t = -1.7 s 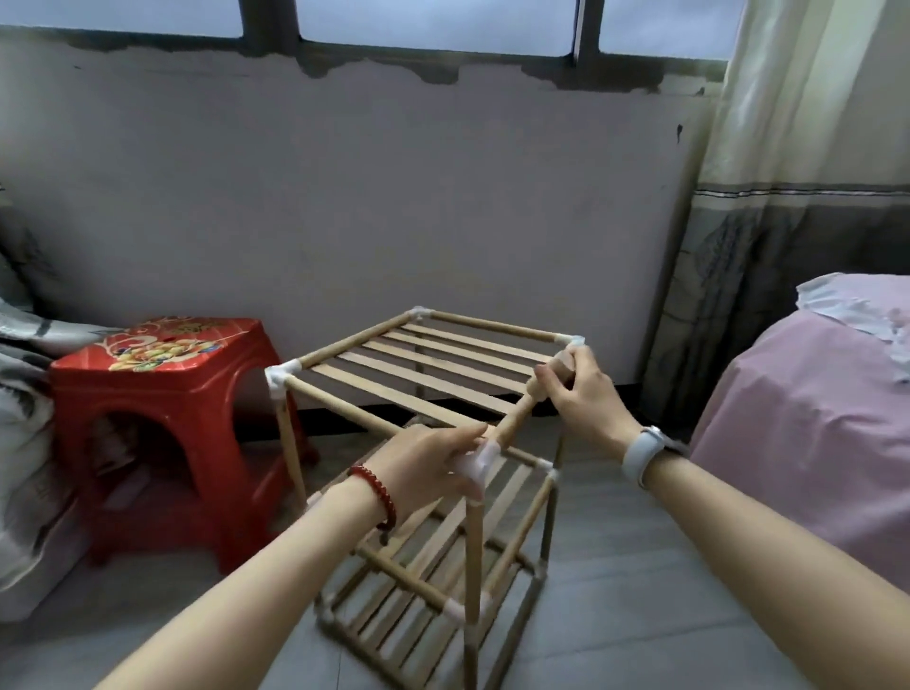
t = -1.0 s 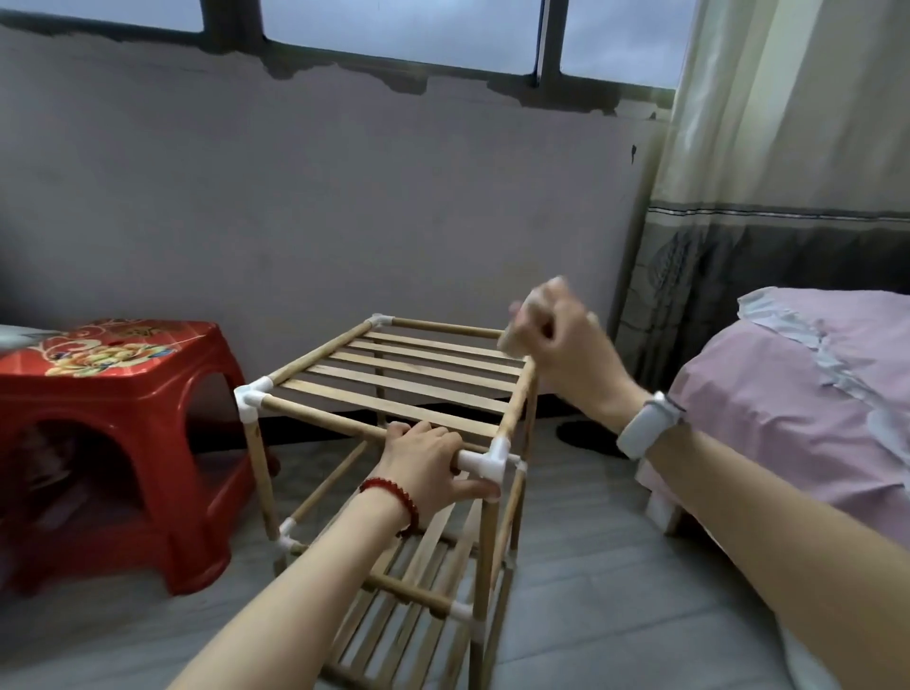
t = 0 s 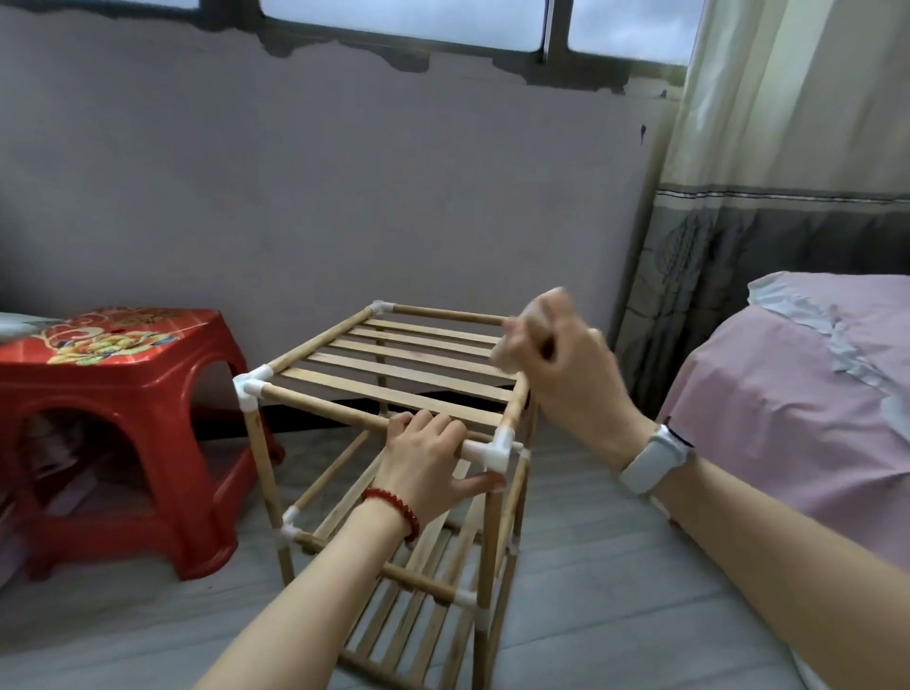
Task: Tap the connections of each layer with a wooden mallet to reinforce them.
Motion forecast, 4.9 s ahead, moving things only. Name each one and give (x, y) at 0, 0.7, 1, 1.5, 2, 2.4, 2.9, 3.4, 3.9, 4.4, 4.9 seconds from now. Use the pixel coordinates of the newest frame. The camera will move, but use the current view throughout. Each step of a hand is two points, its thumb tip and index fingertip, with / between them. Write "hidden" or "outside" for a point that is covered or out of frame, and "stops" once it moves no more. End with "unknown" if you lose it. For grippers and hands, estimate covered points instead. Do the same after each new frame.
wooden slatted rack: (402, 495) (420, 445) (416, 455) (373, 458) (370, 452) (368, 460) (365, 463) (360, 467) (338, 447) (326, 463) (335, 519)
small wooden mallet: (529, 333) (608, 332) (593, 336) (546, 247) (523, 349) (518, 344) (552, 282) (509, 427) (450, 344) (433, 351) (443, 428)
left hand: (503, 475)/(468, 445) (531, 399)/(520, 370) (444, 416)/(469, 383) (454, 381)/(444, 374) (447, 383)/(435, 385) (448, 386)/(435, 391) (442, 402)/(429, 402) (450, 393)/(427, 397) (372, 351)/(357, 369) (367, 414)/(358, 404) (381, 446)/(378, 460)
right hand: (499, 341)/(520, 346) (596, 313)/(608, 330) (583, 317)/(593, 332) (536, 230)/(547, 244) (520, 324)/(535, 330) (504, 333)/(521, 341) (534, 276)/(541, 295) (531, 400)/(493, 408) (465, 297)/(432, 327) (425, 303)/(426, 328) (429, 409)/(438, 417)

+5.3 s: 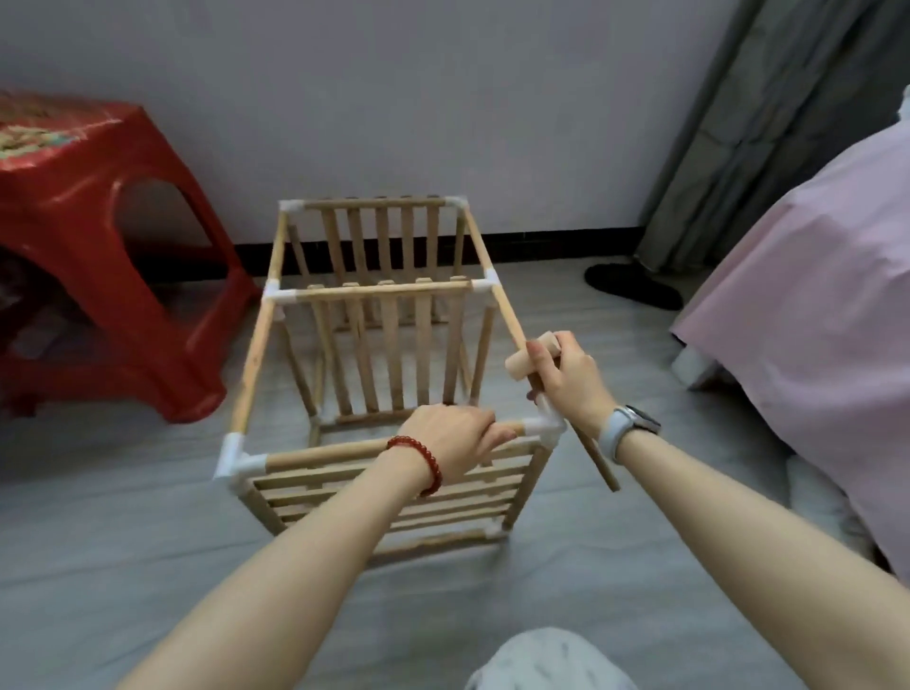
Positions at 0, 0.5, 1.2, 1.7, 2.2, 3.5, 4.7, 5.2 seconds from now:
wooden slatted rack: (391, 373) (403, 364) (400, 360) (404, 359) (408, 364) (476, 358) (476, 360) (493, 364)
small wooden mallet: (537, 359) (667, 237) (665, 247) (613, 372) (544, 401) (694, 392) (733, 365) (623, 419)
left hand: (513, 425)/(478, 442) (509, 404)/(495, 420) (506, 404)/(498, 415) (509, 405)/(501, 416) (479, 410)/(470, 424) (636, 454)/(606, 440) (613, 439)/(592, 434) (505, 385)/(487, 347)
right hand: (522, 340)/(529, 354) (651, 222)/(673, 239) (628, 246)/(643, 266) (589, 364)/(611, 374) (523, 392)/(541, 399) (668, 379)/(694, 391) (708, 353)/(734, 363) (602, 411)/(615, 418)

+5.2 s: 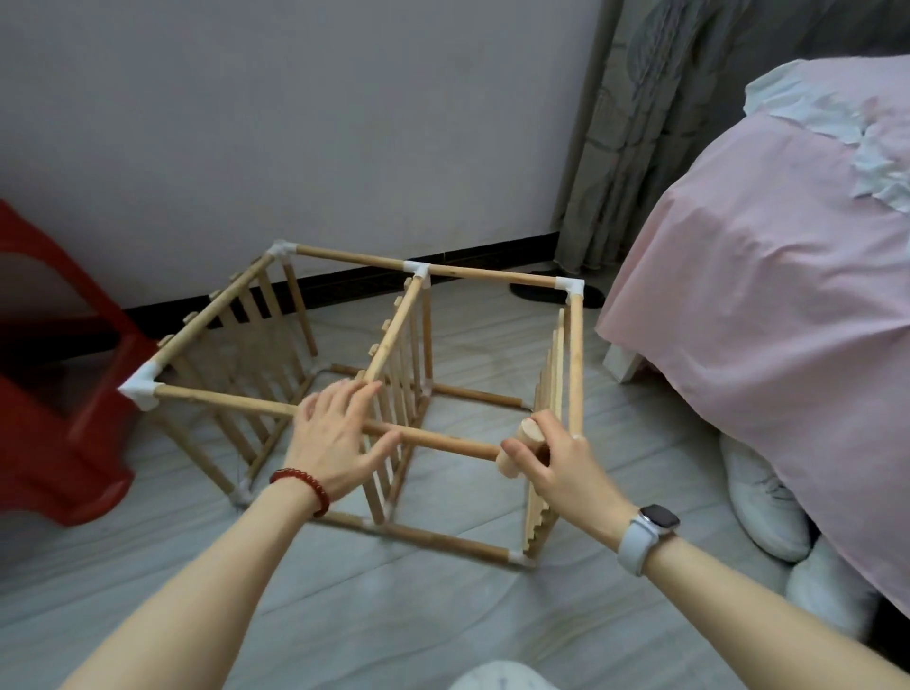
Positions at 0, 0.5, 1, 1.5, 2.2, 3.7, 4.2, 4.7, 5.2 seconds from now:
wooden slatted rack: (387, 405) (397, 430) (427, 450) (424, 444) (427, 447) (419, 391) (422, 393) (421, 392) (380, 404)
small wooden mallet: (526, 442) (477, 431) (497, 461) (493, 441) (477, 472) (423, 197) (415, 272) (393, 267) (203, 248)
left hand: (403, 427)/(386, 385) (379, 461)/(355, 466) (458, 496)/(425, 507) (454, 488)/(417, 506) (449, 500)/(417, 506) (380, 309)/(376, 306) (381, 310)/(378, 307) (349, 306)/(352, 295) (232, 359)/(229, 377)
right hand: (503, 438)/(520, 441) (457, 434)/(483, 434) (461, 464)/(496, 462) (449, 447)/(489, 446) (444, 453)/(478, 457) (407, 191)/(432, 202) (400, 271)/(422, 272) (376, 266)/(401, 274) (176, 255)/(212, 257)

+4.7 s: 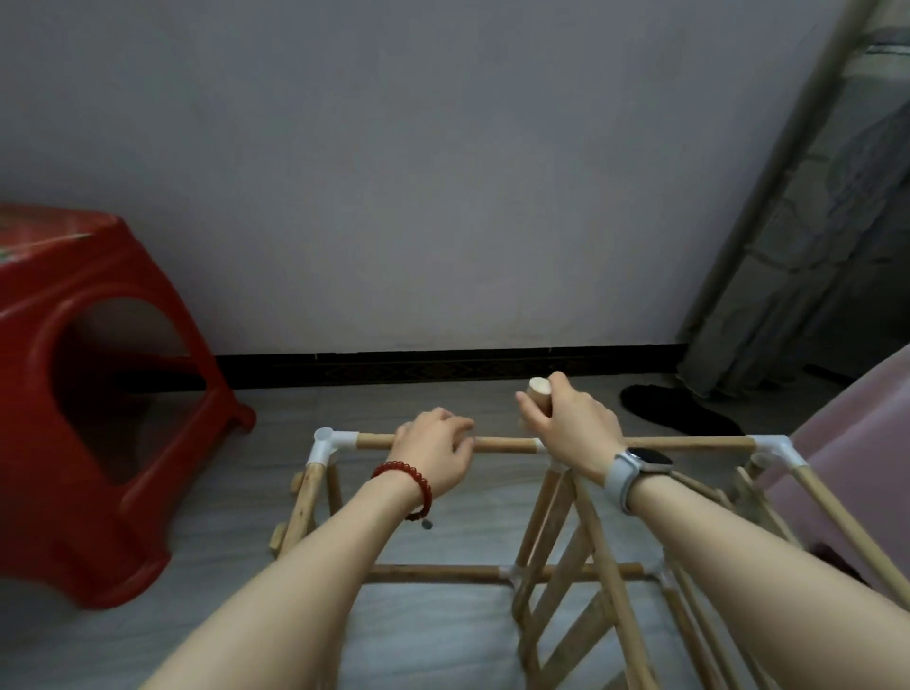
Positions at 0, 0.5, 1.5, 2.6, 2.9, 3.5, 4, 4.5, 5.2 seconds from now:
wooden slatted rack: (555, 583) (504, 605) (520, 629) (474, 566) (480, 542) (481, 537) (479, 548) (528, 546) (544, 604)
small wooden mallet: (540, 394) (323, 342) (320, 428) (495, 682) (654, 669) outside outside outside (713, 671)
left hand: (473, 432)/(475, 414) (320, 483)/(310, 506) (304, 512)/(292, 470) outside outside outside/(457, 665) outside/(460, 661) outside outside
right hand: (519, 390)/(547, 403) (291, 347)/(329, 352) (289, 434)/(328, 445) (454, 663)/(495, 668) (611, 640)/(639, 649) outside outside (731, 676)/outside (705, 623)/(695, 644)

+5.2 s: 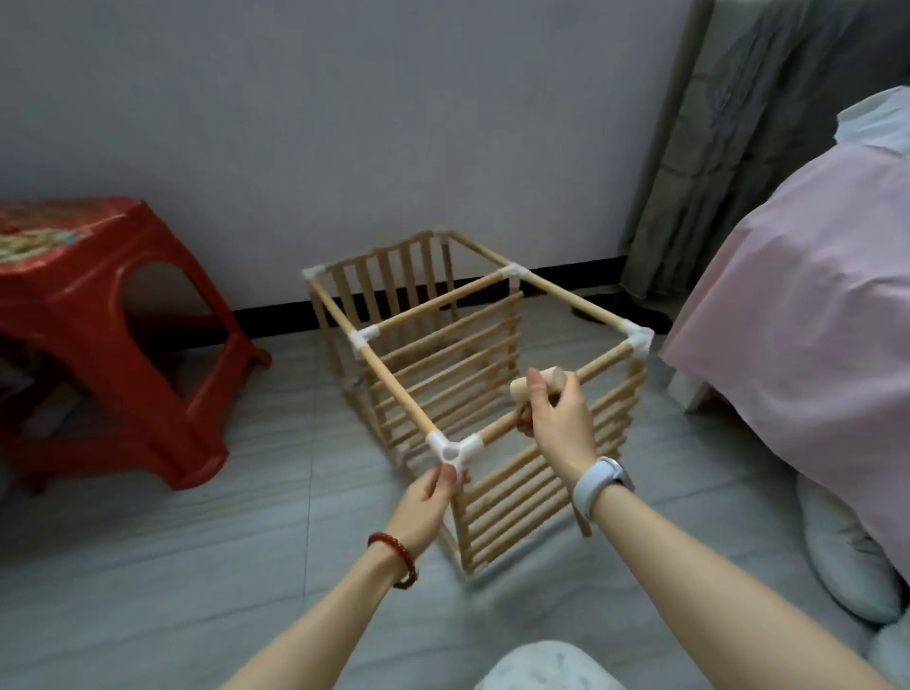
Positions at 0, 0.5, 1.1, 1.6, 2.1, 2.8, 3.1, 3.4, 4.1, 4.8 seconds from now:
wooden slatted rack: (462, 384) (464, 398) (450, 424) (453, 435) (453, 435) (461, 446) (488, 453) (493, 451) stops
small wooden mallet: (542, 391) (626, 417) (656, 439) (739, 431) (701, 489) (545, 448) (543, 356) (547, 367) (499, 437) (278, 428)
left hand: (449, 458)/(470, 463) (579, 503)/(565, 512) (561, 487)/(524, 484) (596, 491)/(554, 488) (594, 488)/(548, 497) (408, 467)/(394, 465) (489, 492)/(468, 496) (498, 487)/(476, 489) (394, 491)/(396, 479) (261, 522)/(252, 477)
right hand: (535, 368)/(535, 383) (610, 396)/(618, 414) (632, 429)/(655, 433) (710, 419)/(741, 433) (669, 467)/(701, 483) (525, 434)/(546, 445) (523, 351)/(546, 355) (520, 360)/(547, 368) (476, 434)/(504, 438) (235, 439)/(277, 421)

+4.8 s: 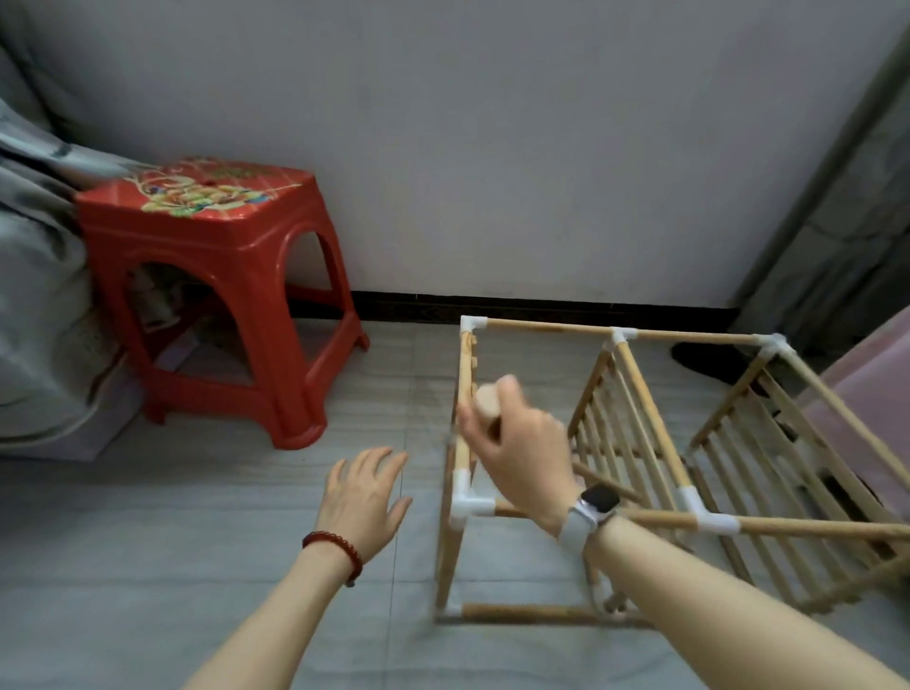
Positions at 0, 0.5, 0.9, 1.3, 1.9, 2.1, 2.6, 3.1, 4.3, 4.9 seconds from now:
wooden slatted rack: (633, 477) (621, 448) (610, 426) (608, 428) (609, 421) (609, 416) (617, 420) (623, 421) (631, 417) (633, 428)
small wooden mallet: (486, 405) (529, 311) (500, 233) (477, 298) (671, 224) (638, 273) (631, 308) (805, 283) (791, 326) (708, 359)
left hand: (411, 494)/(403, 447) (471, 342)/(467, 324) (470, 349)/(466, 314) (471, 356)/(460, 328) (591, 348)/(589, 311) (585, 355)/(589, 311) (586, 343)/(586, 314) (710, 347)/(708, 317) (702, 365)/(709, 322) (631, 343)/(601, 319)
right hand: (455, 408)/(477, 399) (509, 307)/(532, 322) (484, 234)/(499, 242) (463, 299)/(483, 300) (647, 226)/(663, 238) (624, 271)/(645, 276) (617, 303)/(632, 311) (787, 272)/(798, 290) (776, 319)/(789, 331) (693, 348)/(702, 365)

